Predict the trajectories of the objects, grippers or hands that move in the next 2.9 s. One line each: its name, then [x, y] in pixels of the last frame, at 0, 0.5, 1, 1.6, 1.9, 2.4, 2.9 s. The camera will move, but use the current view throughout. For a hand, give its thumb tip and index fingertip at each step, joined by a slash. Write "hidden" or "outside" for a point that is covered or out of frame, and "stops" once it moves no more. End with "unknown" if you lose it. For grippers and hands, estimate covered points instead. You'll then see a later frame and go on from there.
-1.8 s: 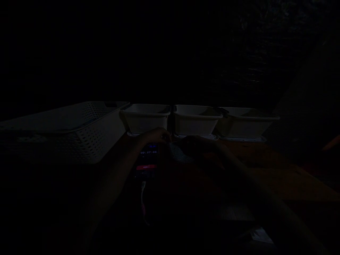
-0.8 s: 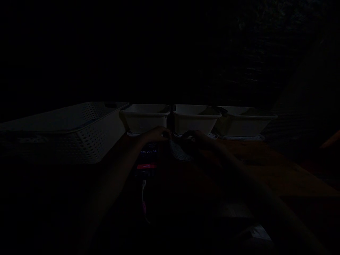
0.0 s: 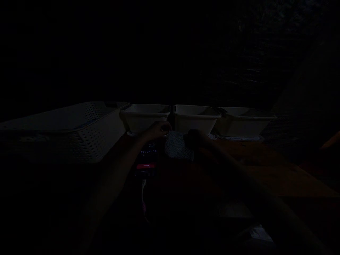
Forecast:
right hand: [186, 136]/[189, 139] [188, 131]/[188, 134] [189, 130]/[189, 133] [188, 130]/[188, 132] [187, 132]/[188, 132] [188, 129]/[189, 132] [188, 132]/[192, 135]

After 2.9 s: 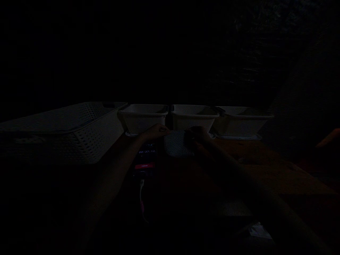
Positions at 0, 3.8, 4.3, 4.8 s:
left hand: [170, 133]/[172, 133] [168, 134]/[171, 133] [165, 136]/[169, 134] [164, 139]/[166, 138]

